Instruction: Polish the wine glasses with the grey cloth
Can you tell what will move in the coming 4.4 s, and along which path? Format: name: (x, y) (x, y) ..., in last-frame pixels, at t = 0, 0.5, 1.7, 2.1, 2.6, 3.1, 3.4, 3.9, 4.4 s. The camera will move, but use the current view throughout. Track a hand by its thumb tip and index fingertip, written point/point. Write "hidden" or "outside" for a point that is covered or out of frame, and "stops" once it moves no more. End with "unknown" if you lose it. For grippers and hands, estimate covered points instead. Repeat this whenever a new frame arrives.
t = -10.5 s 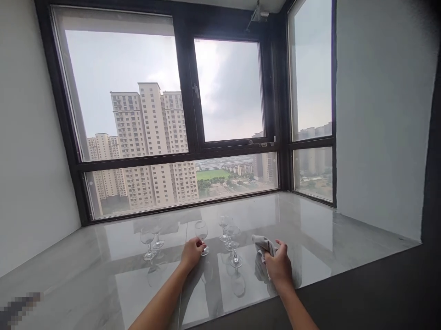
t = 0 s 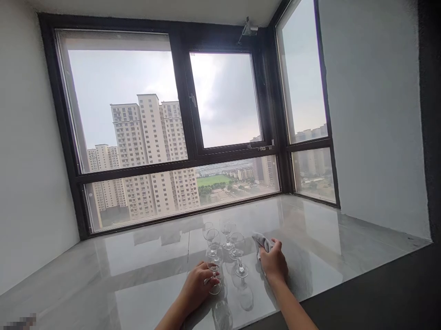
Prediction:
clear wine glass: (215, 247) (215, 247) (215, 247) (215, 247) (214, 245) (154, 264) (127, 270) (139, 263) (139, 261)
clear wine glass: (215, 270) (215, 270) (146, 253) stops
left hand: (216, 279)/(218, 286) (217, 275)/(223, 268) (152, 265)/(152, 266) (166, 271)/(157, 273) (227, 271)/(224, 257) (166, 293)/(166, 277) (139, 293)/(139, 279) (148, 284)/(151, 271) (148, 280)/(149, 267)

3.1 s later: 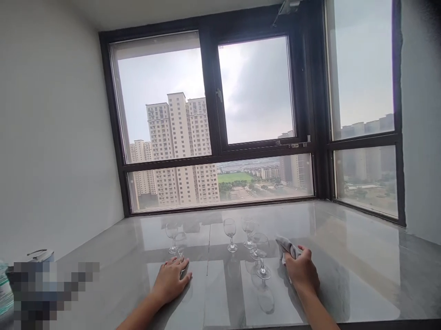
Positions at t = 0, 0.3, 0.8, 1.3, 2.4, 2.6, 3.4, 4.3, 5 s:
clear wine glass: (230, 233) (230, 233) (230, 233) (230, 233) (230, 233) (230, 233) (230, 233) (231, 232) (187, 234)
clear wine glass: (181, 247) (159, 247) (168, 243) stops
clear wine glass: (261, 257) (261, 257) (261, 257) (261, 257) (241, 260) (208, 264) (161, 250) stops
left hand: (190, 274)/(189, 260) (168, 268)/(167, 256) (175, 262)/(177, 252) (175, 259)/(175, 248) (257, 305)/(257, 281) (219, 319)/(222, 285) (169, 277)/(172, 262) (242, 261)/(237, 246) (204, 255)/(196, 245)

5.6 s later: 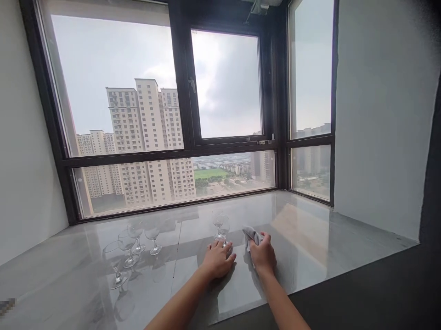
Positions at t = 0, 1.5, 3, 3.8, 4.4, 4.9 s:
clear wine glass: (224, 234) (149, 249) stops
clear wine glass: (218, 225) (218, 225) (152, 278) (150, 264) (188, 244) (195, 232)
left hand: (235, 256)/(232, 243) (160, 268)/(158, 254) (158, 286)/(159, 285) (152, 276)/(157, 279) (183, 256)/(189, 259) (189, 244)/(194, 249)

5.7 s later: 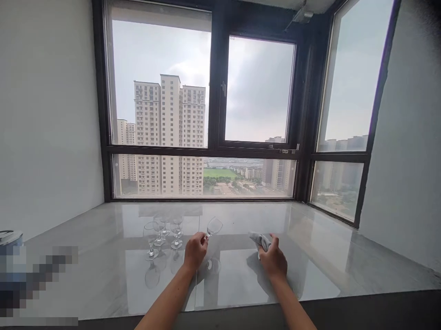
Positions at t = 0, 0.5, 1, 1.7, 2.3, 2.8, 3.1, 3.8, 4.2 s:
grey cloth: (261, 242) (215, 242) (218, 243) (229, 239) (224, 239) (221, 242) (216, 249) (228, 253) (229, 259)
clear wine glass: (213, 228) (213, 236) (212, 241) (213, 232) (216, 239) (208, 226) (210, 227) (230, 234) (230, 235)
left hand: (205, 239)/(207, 242) (204, 244)/(207, 248) (202, 245)/(209, 246) (203, 240)/(206, 242) (202, 244)/(207, 248) (203, 237)/(204, 243) (205, 237)/(207, 242) (197, 233)/(201, 233) (187, 233)/(179, 227)
right hand: (264, 246)/(270, 237) (224, 251)/(222, 229) (226, 245)/(226, 229) (235, 242)/(239, 229) (230, 239)/(236, 226) (229, 245)/(231, 230) (220, 239)/(227, 228) (236, 229)/(247, 226) (237, 228)/(245, 226)

